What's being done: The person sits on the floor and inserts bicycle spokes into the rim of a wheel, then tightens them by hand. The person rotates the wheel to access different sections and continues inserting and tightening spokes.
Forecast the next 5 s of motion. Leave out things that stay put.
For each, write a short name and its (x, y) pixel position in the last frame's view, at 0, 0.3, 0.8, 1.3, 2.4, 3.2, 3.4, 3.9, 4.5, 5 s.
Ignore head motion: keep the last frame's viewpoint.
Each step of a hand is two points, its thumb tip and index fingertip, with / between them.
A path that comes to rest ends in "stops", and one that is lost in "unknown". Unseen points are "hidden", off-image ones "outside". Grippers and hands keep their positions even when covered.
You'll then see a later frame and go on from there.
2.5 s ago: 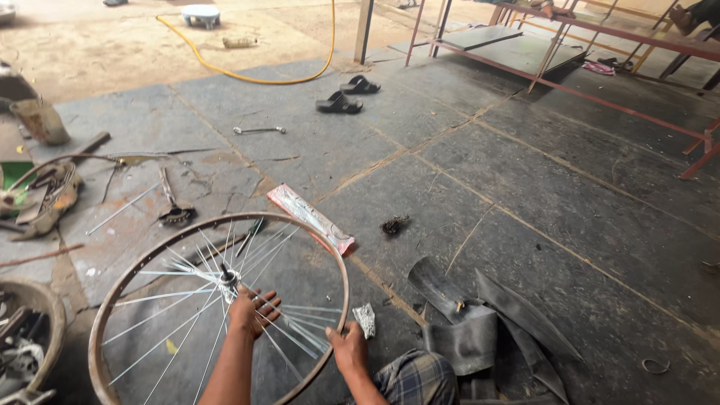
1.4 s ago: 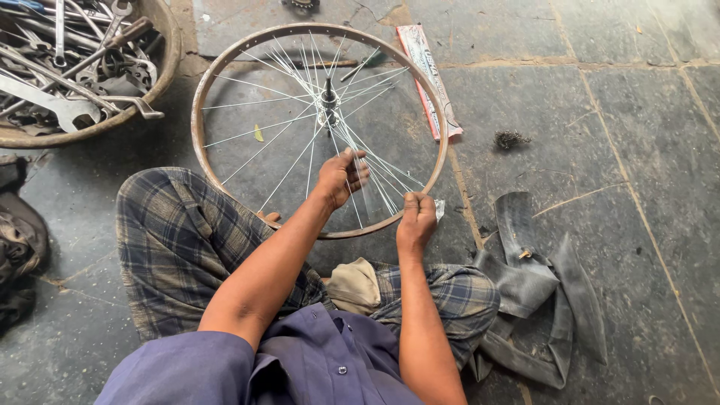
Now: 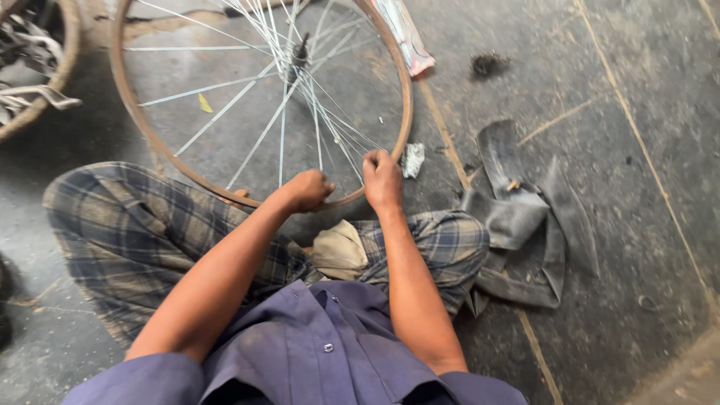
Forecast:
bicycle wheel with rusty rim and spokes: (276, 77) (279, 85) (292, 133) (296, 152) (279, 146) (303, 151) (303, 154) (301, 156) stops
left hand: (333, 186)/(322, 197) (331, 197)/(320, 206) (341, 185)/(342, 191) (355, 185)/(346, 191) (334, 164)/(339, 169) (336, 157)/(332, 161) stops
right hand: (367, 159)/(368, 157) (399, 127)/(401, 128) (381, 117)/(386, 113) (390, 113)/(389, 106) (365, 199)/(365, 191) (360, 184)/(364, 170) (348, 182)/(354, 167) (349, 183)/(355, 181) (342, 181)/(349, 179) (342, 182)/(350, 179)

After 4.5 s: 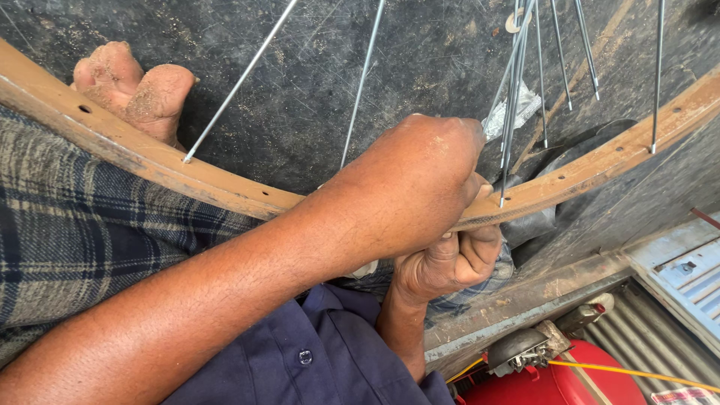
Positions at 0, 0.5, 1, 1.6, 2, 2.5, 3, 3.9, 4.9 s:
bicycle wheel with rusty rim and spokes: (360, 96) (358, 95) (355, 100) (352, 106) (352, 109) (353, 107) (350, 107) outside outside
left hand: (477, 177)/(455, 180) (475, 183)/(446, 187) (470, 187)/(445, 189) (471, 178)/(449, 177) (471, 181)/(452, 179) (473, 181)/(447, 180) (474, 178)/(449, 181) (508, 190)/(475, 182) (487, 267)/(451, 273)
right hand: (445, 225)/(453, 220) (446, 228)/(457, 222) (447, 226)/(463, 224) (451, 221)/(468, 215) (447, 223)/(462, 221) (443, 221)/(459, 216) (445, 226)/(459, 222) (454, 220)/(466, 214) (483, 289)/(478, 284)

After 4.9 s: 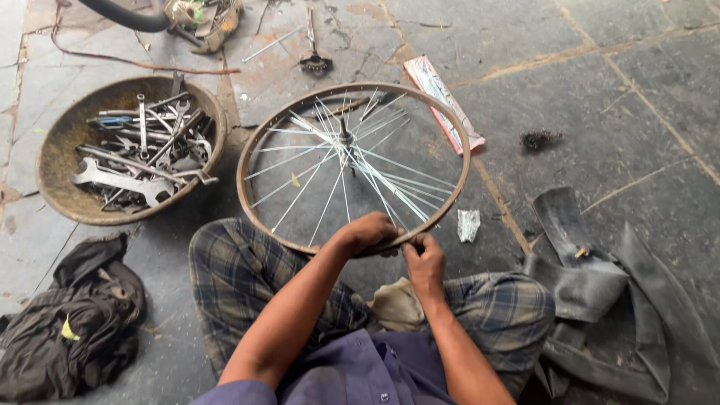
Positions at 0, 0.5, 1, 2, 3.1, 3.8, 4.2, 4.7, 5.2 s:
left hand: (404, 234)/(399, 246) (405, 229)/(398, 243) (404, 230)/(401, 241) (404, 235)/(398, 248) (398, 238)/(398, 245) (385, 246)/(376, 256) (375, 241)/(351, 207) (366, 230)/(372, 229) (381, 240)/(389, 238)
right hand: (407, 243)/(409, 243) (404, 245)/(409, 246) (404, 244)/(410, 244) (405, 249)/(411, 250) (403, 252)/(409, 252) (409, 243)/(409, 249) (417, 236)/(419, 239) stops

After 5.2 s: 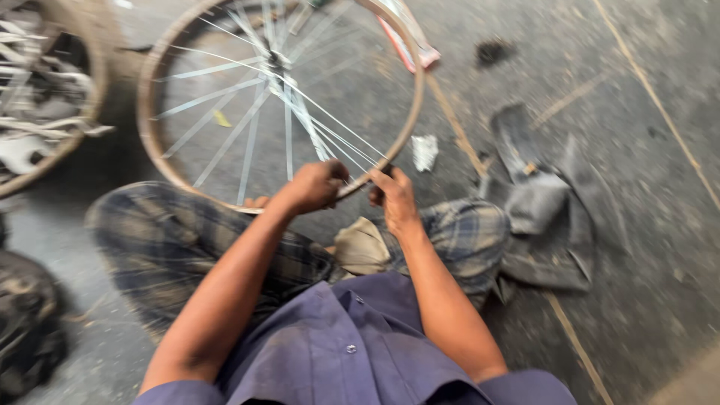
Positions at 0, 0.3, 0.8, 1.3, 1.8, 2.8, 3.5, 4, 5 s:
bicycle wheel with rusty rim and spokes: (281, 88) (275, 99) (267, 112) (264, 113) (264, 112) (265, 112) (264, 112) (264, 112) (264, 95)
small plastic bag of spoke nipples: (424, 152) (424, 152) (423, 161) (421, 149) (423, 160) (422, 161) (421, 162) (418, 160) (410, 128)
left hand: (335, 184)/(343, 180) (345, 186)/(350, 172) (352, 182)/(352, 176) (352, 180)/(352, 175) (352, 183)/(353, 178) (353, 184)/(354, 178) (353, 184)/(354, 179) (351, 184)/(354, 177) (329, 153)/(329, 159)
right hand: (377, 173)/(376, 175) (423, 162)/(431, 161) (433, 151)/(434, 147) (425, 153)/(422, 144) (416, 156)/(420, 152) (416, 157)/(414, 146) (413, 160)/(413, 139) (419, 156)/(410, 140) (423, 108)/(426, 104)

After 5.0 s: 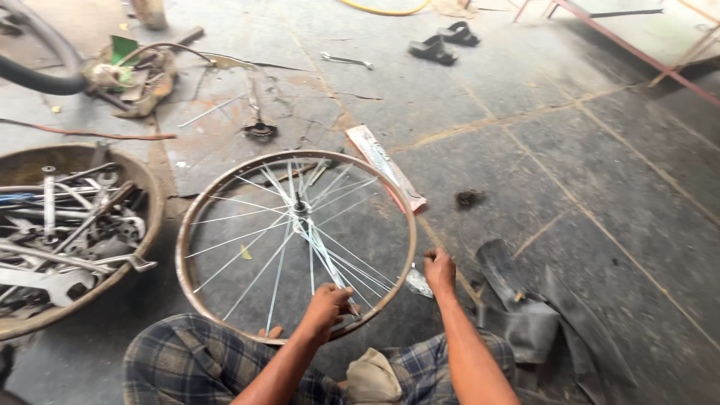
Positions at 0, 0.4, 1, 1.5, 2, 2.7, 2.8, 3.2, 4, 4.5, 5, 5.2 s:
bicycle wheel with rusty rim and spokes: (298, 239) (290, 237) (293, 280) (304, 282) (316, 284) stops
left hand: (348, 289)/(346, 294) (342, 293)/(338, 296) (343, 296)/(342, 298) (335, 299)/(335, 297) (338, 302)/(338, 303) (340, 304)/(340, 305) stops
right hand: (425, 254)/(427, 251) (418, 307)/(418, 300) (366, 326)/(366, 320) (365, 326)/(366, 322) (369, 330)/(369, 327) (364, 334)/(366, 327) stops

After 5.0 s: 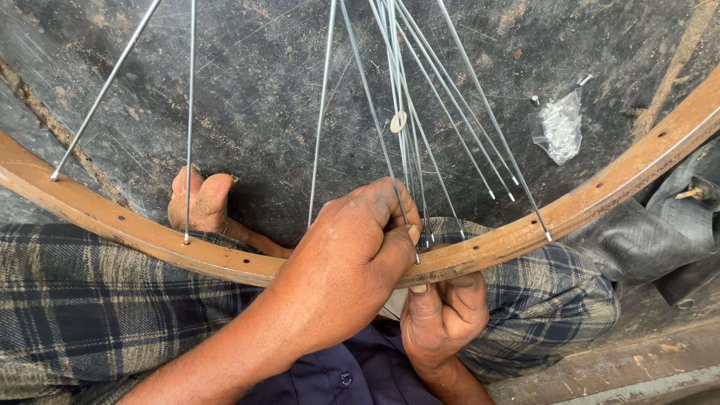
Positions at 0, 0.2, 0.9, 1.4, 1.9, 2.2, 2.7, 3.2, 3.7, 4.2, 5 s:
bicycle wheel with rusty rim and spokes: (343, 124) (343, 123) outside outside outside (441, 3) (477, 23) (470, 21) (441, 24) (410, 10) outside
left hand: (402, 230)/(400, 242) (404, 230)/(401, 242) (432, 260)/(424, 258) (448, 250)/(430, 259) (454, 247)/(415, 263) (454, 257)/(425, 274) (455, 274)/(430, 282) (455, 270)/(421, 281) (450, 275)/(429, 280) (446, 273)/(418, 287) (346, 255)/(309, 249)
right hand: (420, 279)/(430, 269) (423, 277)/(435, 264) (430, 281)/(442, 276) (451, 293)/(461, 292) (464, 318)/(467, 307) (463, 334)/(467, 320) (469, 326)/(477, 315) (465, 344)/(477, 340) (457, 334)/(468, 331) (443, 329)/(452, 326) (502, 292)/(485, 276)

